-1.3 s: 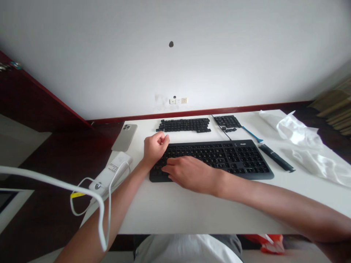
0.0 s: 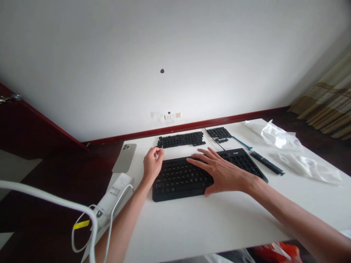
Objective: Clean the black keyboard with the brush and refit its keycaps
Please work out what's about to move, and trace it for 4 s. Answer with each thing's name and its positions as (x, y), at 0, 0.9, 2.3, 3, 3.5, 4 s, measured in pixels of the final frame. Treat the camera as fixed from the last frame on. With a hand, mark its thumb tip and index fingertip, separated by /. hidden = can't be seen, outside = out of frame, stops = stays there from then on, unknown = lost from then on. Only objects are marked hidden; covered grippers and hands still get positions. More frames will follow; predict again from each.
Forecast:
small black keycap: hidden hidden (198, 148) (201, 147) (201, 153) (201, 160)
right hand: (202, 194)/(186, 160) (200, 195)/(187, 161) (199, 147)/(198, 149) (201, 147)/(199, 149) (209, 147)/(207, 148) (203, 162)/(198, 159)

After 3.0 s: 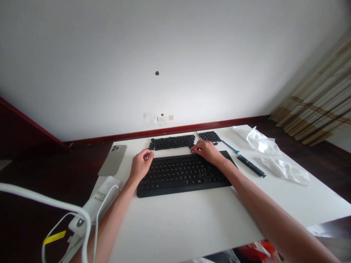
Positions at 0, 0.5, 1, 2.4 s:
small black keycap: (193, 150) (193, 156) (193, 163) (191, 176)
left hand: (154, 153)/(151, 159) (154, 153)/(151, 159) (154, 154)/(152, 159) (172, 168)/(174, 167)
right hand: (193, 150)/(191, 152) (201, 150)/(198, 151) (194, 165)/(190, 162) (192, 177)/(187, 177)

